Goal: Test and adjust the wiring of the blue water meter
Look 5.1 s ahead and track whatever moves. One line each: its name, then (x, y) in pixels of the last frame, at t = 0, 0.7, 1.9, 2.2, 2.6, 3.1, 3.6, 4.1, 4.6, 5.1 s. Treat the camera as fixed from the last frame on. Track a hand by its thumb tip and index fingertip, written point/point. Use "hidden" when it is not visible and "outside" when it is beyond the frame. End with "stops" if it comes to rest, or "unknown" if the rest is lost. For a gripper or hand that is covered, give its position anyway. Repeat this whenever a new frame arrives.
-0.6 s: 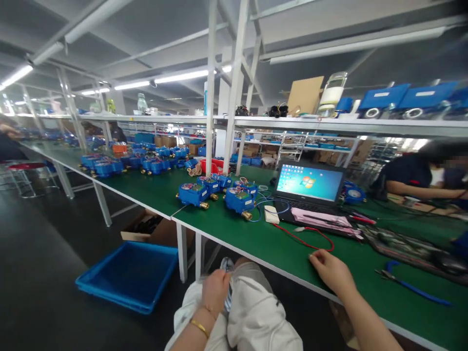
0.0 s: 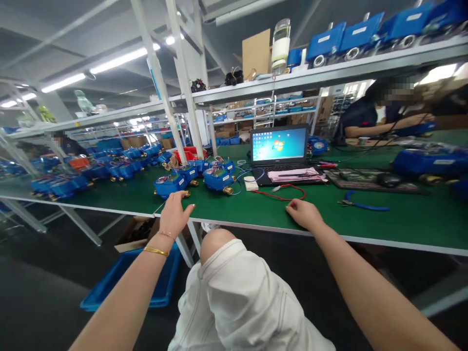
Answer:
blue water meter with open display: (218, 178) (218, 178) (224, 179) (237, 181) (240, 183) (246, 184) (250, 184) (250, 181) stops
left hand: (193, 203)/(188, 194) (201, 192)/(197, 177) (219, 183)/(219, 172) (234, 185)/(233, 177) (237, 188)/(238, 182) (247, 192)/(242, 183) (243, 179)/(251, 182) (241, 175)/(246, 179) (240, 177)/(244, 178) (239, 175)/(240, 172)
right hand: (288, 206)/(293, 210) (286, 202)/(291, 206) (287, 204)/(291, 211) (285, 203)/(290, 209) (284, 204)/(289, 210) (278, 196)/(280, 194) (258, 198)/(259, 175) (257, 193)/(259, 170) stops

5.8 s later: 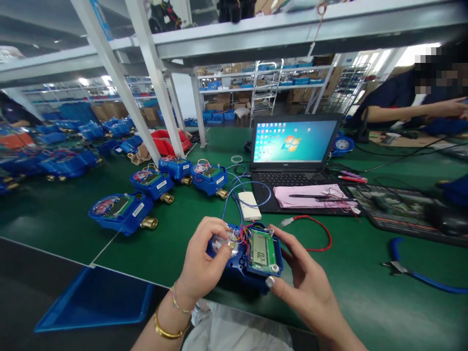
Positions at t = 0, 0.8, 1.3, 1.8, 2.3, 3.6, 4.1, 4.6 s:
blue water meter with open display: (247, 257) (245, 259) (246, 251) (245, 248) (244, 245) (238, 258) (239, 257) (242, 259)
left hand: (227, 242)/(229, 241) (222, 235)/(225, 239) (224, 232)/(225, 230) unknown

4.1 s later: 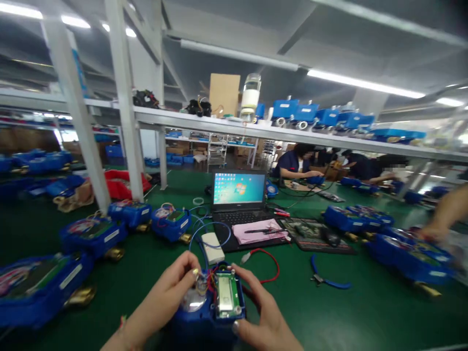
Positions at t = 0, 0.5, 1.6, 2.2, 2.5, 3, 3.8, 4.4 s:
blue-handled wire cutters: (323, 278) (323, 278) (324, 290) (308, 328) outside (217, 340) (219, 340) (249, 327)
left hand: (201, 269)/(197, 277) (198, 277)/(194, 270) (196, 267)/(194, 271) (194, 285)/(196, 285) (194, 287)/(197, 285) (192, 295)/(196, 291) (192, 296)/(197, 294) (191, 295)/(195, 288)
right hand: (234, 323)/(231, 268) (238, 323)/(235, 273) (329, 303)/(331, 296) (309, 312)/(289, 320) (222, 335)/outside (212, 327)/(215, 344) (215, 329)/(219, 349) (255, 320)/(240, 329)

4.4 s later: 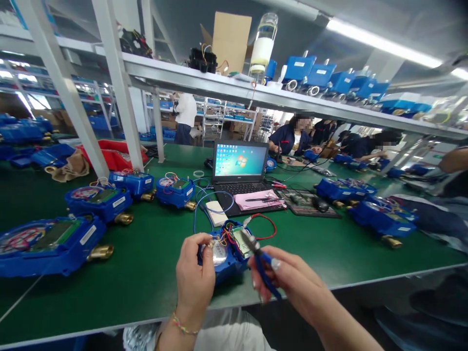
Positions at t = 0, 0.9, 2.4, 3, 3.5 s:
blue water meter with open display: (228, 252) (240, 250) (239, 248) (242, 251) (251, 248)
blue-handled wire cutters: (262, 263) (305, 232) stops
red cable with white connector: (262, 227) (262, 227) (262, 227) (261, 225) (273, 220)
left hand: (206, 245)/(209, 240) (234, 250)/(240, 247) (252, 276)/(235, 248) (234, 261)/(235, 241) (244, 242)/(246, 232)
right hand: (268, 258)/(251, 266) (257, 266)/(247, 229) (258, 220)/(253, 215) (250, 220)/(250, 217) (262, 219)/(261, 218)

